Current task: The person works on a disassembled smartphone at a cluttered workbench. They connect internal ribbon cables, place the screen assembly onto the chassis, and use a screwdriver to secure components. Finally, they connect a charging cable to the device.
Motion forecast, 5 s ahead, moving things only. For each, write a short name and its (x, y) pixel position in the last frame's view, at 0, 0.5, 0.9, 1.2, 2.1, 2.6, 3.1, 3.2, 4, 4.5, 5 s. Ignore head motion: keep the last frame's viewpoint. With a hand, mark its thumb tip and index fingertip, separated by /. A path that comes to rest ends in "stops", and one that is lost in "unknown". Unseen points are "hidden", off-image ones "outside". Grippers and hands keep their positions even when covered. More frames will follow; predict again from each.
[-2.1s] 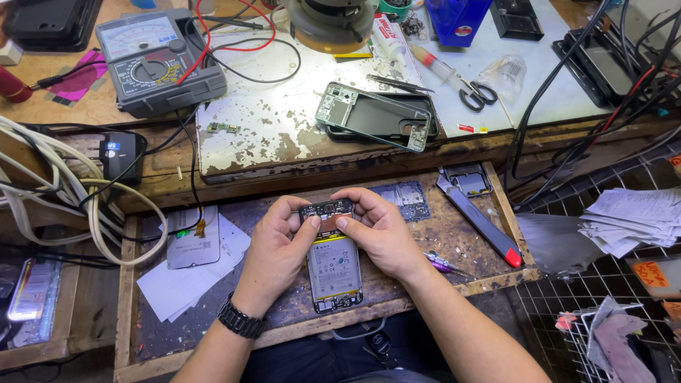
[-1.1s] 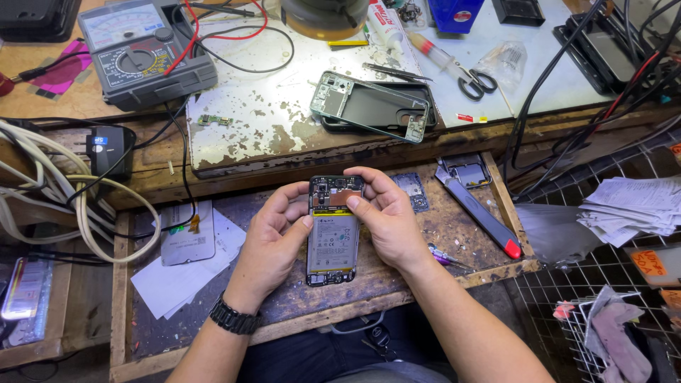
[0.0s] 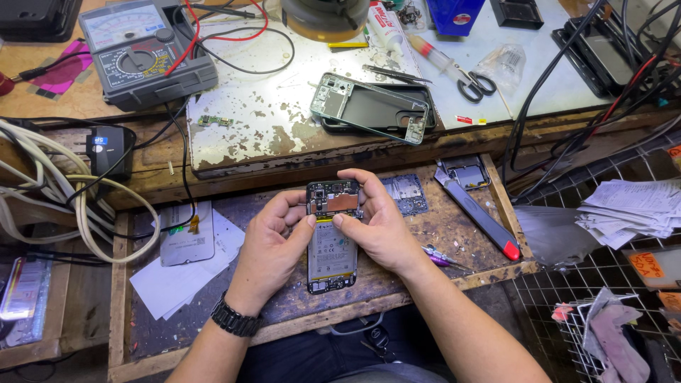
right hand: (334, 221)/(339, 175) (336, 217)/(340, 183) (329, 219)/(336, 187) (331, 220)/(335, 186) (330, 223)/(334, 191) stops

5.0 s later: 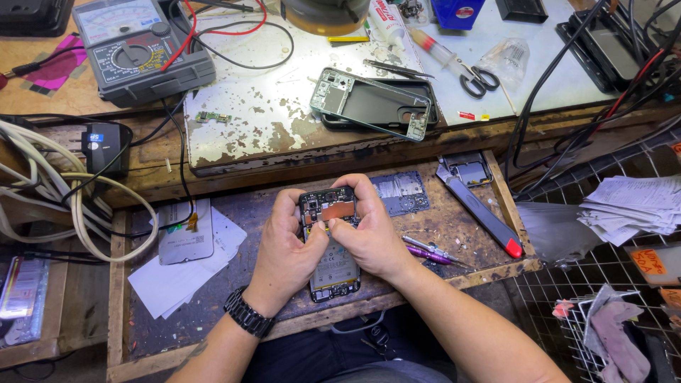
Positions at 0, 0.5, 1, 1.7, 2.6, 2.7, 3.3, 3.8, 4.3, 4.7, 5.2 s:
left hand: (324, 222)/(315, 203) (324, 222)/(315, 204) (321, 219)/(317, 198) (315, 220)/(318, 191) (315, 221)/(320, 193) (316, 222)/(321, 194) (324, 214)/(322, 196) (333, 222)/(329, 202) (336, 223)/(319, 198) stops
right hand: (330, 223)/(333, 189) (329, 223)/(332, 188) (337, 219)/(339, 177) (350, 233)/(338, 213) (346, 238)/(327, 217) (348, 237)/(328, 216) (349, 222)/(354, 181) (350, 219)/(353, 183) (346, 222)/(349, 187) (345, 224)/(347, 189) (343, 227)/(342, 192)

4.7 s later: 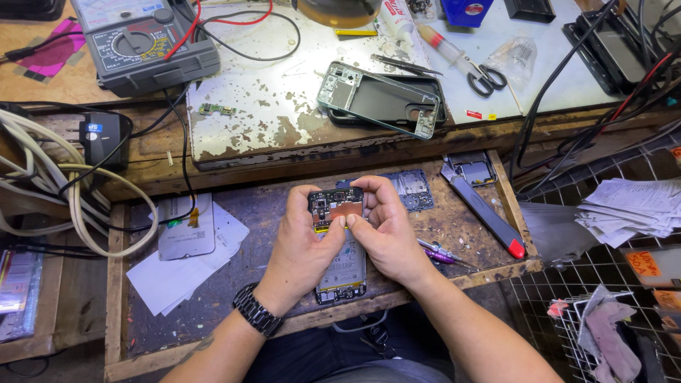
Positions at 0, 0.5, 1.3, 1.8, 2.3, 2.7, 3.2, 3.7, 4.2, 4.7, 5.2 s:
opened smartphone chassis with exposed battery and circuit board: (338, 246) (337, 249) (337, 247) (337, 248) (337, 248) (335, 247) (334, 245) (322, 232) (318, 228) stops
left hand: (341, 219)/(322, 194) (343, 221)/(322, 194) (338, 218)/(324, 193) (341, 222)/(324, 194) (340, 223)/(322, 195) (339, 222)/(321, 194) (337, 220)/(319, 192) (317, 202)/(304, 185) (312, 198)/(300, 183) stops
right hand: (350, 219)/(353, 184) (348, 222)/(347, 187) (350, 222)/(349, 185) (347, 223)/(348, 186) (346, 223)/(347, 187) (348, 222)/(346, 184) (348, 222)/(347, 179) (345, 224)/(343, 195) (358, 216)/(354, 199) (343, 230)/(334, 208) (338, 238)/(327, 203)

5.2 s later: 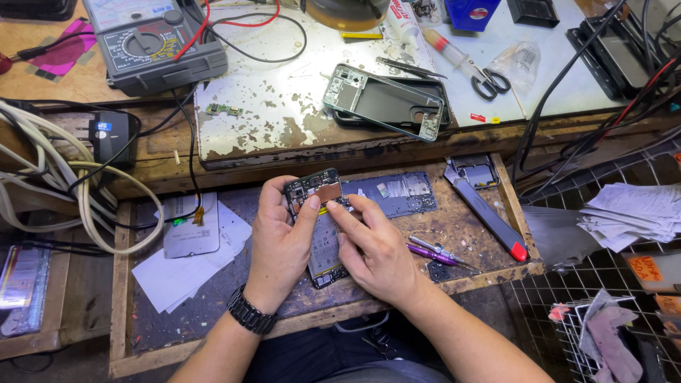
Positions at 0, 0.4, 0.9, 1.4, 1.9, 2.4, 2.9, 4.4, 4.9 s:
opened smartphone chassis with exposed battery and circuit board: (322, 229) (324, 234) (326, 236) (336, 238) (337, 241) (341, 245) (343, 250) stops
left hand: (316, 199)/(306, 184) (318, 203)/(307, 186) (322, 204)/(310, 186) (331, 210)/(322, 190) (334, 210)/(324, 192) (341, 215)/(331, 197) (346, 224)/(329, 196) (340, 227)/(327, 196) (348, 224)/(326, 196)
right hand: (343, 239)/(333, 204) (355, 238)/(334, 205) (356, 232)/(335, 206) (344, 230)/(351, 216) (352, 234)/(355, 224) (358, 221)/(372, 193) (354, 223)/(355, 188) (360, 227)/(353, 188) (352, 228)/(350, 192)

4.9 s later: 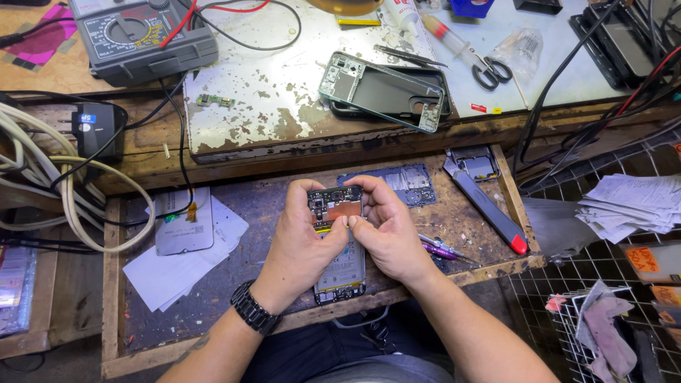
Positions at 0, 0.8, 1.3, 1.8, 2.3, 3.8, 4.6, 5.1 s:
opened smartphone chassis with exposed battery and circuit board: (337, 245) (329, 245) (329, 243) (320, 229) (329, 234) (338, 245) stops
left hand: (345, 217)/(322, 189) (335, 216)/(316, 189) (334, 214)/(314, 186) (322, 203)/(299, 178) (334, 211)/(312, 182) (341, 222)/(322, 189) (338, 217)/(320, 186) (343, 221)/(320, 189)
right hand: (349, 221)/(346, 184) (359, 219)/(348, 192) (360, 217)/(349, 189) (357, 216)/(346, 196) (358, 213)/(356, 204) (354, 218)/(352, 204) (353, 213)/(348, 205) (354, 214)/(348, 209)

